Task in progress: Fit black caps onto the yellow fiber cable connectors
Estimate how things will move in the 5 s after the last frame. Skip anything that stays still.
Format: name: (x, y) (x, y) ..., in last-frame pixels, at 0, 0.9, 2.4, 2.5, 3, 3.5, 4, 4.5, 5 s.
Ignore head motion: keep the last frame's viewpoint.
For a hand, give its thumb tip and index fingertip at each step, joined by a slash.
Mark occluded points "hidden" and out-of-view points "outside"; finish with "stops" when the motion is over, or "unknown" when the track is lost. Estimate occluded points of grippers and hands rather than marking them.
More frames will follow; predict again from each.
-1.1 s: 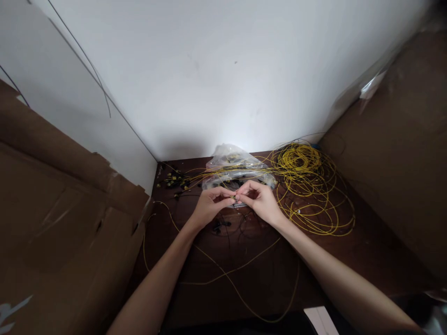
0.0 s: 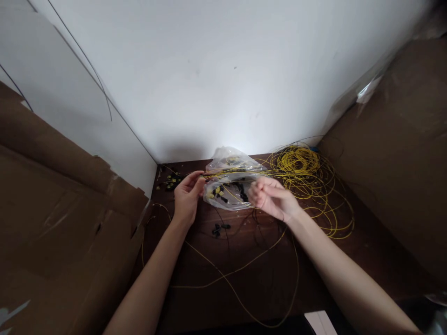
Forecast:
thin black cable with connector: (229, 181) (238, 172) hidden hidden hidden hidden hidden hidden hidden
left hand: (206, 178)/(204, 173) (179, 173)/(176, 173) (209, 195)/(215, 196) (203, 199)/(212, 200) (209, 202)/(214, 204) (210, 202)/(212, 206) (202, 207)/(210, 210) (201, 204)/(205, 203) (214, 205)/(216, 204)
right hand: (261, 189)/(259, 191) (316, 161)/(314, 157) (222, 230)/(229, 225) (223, 230)/(229, 224) (228, 224)/(229, 222) (230, 215)/(230, 215) (223, 233)/(220, 232) (226, 223)/(225, 224) (227, 222)/(230, 224)

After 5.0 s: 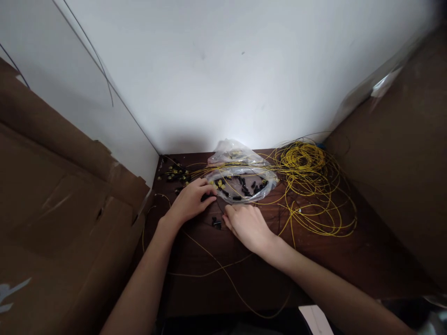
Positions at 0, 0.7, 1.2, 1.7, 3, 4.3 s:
thin black cable: (219, 208) (219, 208) (229, 213) (228, 200) (255, 199) (239, 177)
left hand: (215, 197)/(217, 197) (213, 194)/(215, 198) (213, 192)/(215, 197) (210, 193)/(213, 191) (200, 188)/(204, 189) (220, 187)/(223, 188)
right hand: (227, 214)/(230, 217) (230, 206)/(230, 210) (226, 201)/(227, 204) (231, 199)/(228, 203) (270, 180)/(270, 198) (253, 174)/(246, 175)

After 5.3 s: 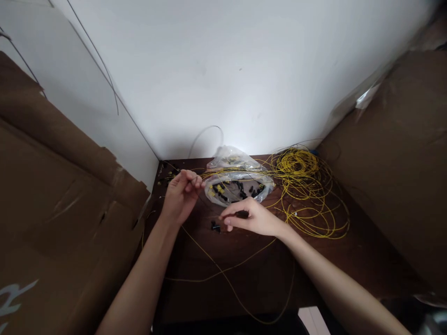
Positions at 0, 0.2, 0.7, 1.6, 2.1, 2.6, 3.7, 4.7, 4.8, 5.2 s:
thin black cable: (198, 140) (199, 142) (232, 198) (231, 175) (231, 176) (213, 202) (233, 198) (240, 196) stops
small black cap: (221, 220) (229, 212) (234, 197) hidden hidden hidden hidden hidden hidden hidden
left hand: (189, 170)/(192, 181) (193, 171)/(195, 181) (231, 199)/(229, 210) (164, 172)/(159, 188) (161, 168)/(164, 179) (185, 173)/(183, 167) (234, 198)/(234, 193) (234, 192)/(233, 187) (234, 193)/(233, 188) (235, 195)/(234, 191)
right hand: (226, 223)/(220, 223) (232, 212)/(229, 216) (235, 196)/(234, 203) (301, 158)/(301, 172) (320, 160)/(325, 172) (244, 192)/(244, 192) (234, 194)/(232, 196) (238, 191)/(240, 195) (239, 191)/(240, 196) (241, 192)/(242, 196)

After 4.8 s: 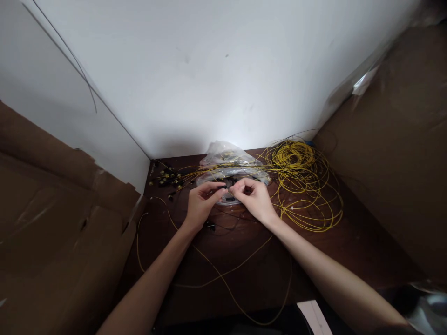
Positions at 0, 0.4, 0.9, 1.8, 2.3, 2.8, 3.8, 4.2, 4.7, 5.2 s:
left hand: (227, 190)/(226, 185) (228, 193)/(227, 188) (227, 193)/(227, 189) (221, 187)/(222, 186) (224, 189)/(226, 188) (221, 188)/(221, 185) (222, 188)/(223, 189) (218, 185)/(220, 189) (228, 194)/(229, 193) (227, 195)/(227, 190)

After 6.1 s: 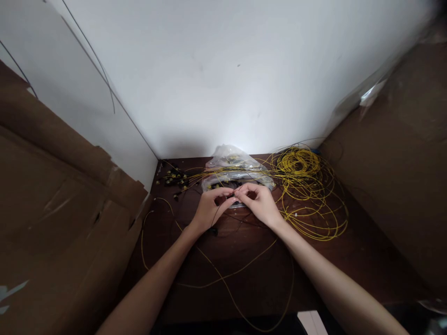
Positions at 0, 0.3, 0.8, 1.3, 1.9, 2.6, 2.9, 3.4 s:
left hand: (234, 199)/(236, 195) (233, 197)/(235, 206) (231, 197)/(232, 209) (232, 198)/(228, 210) (232, 199)/(229, 211) (233, 200)/(230, 211) (233, 200)/(233, 208) (232, 200)/(233, 208)
right hand: (236, 192)/(236, 198) (236, 194)/(236, 200) (241, 190)/(242, 189) (237, 197)/(235, 199) (238, 196)/(235, 196) (237, 194)/(235, 198) (237, 190)/(237, 191) (234, 195)/(234, 194)

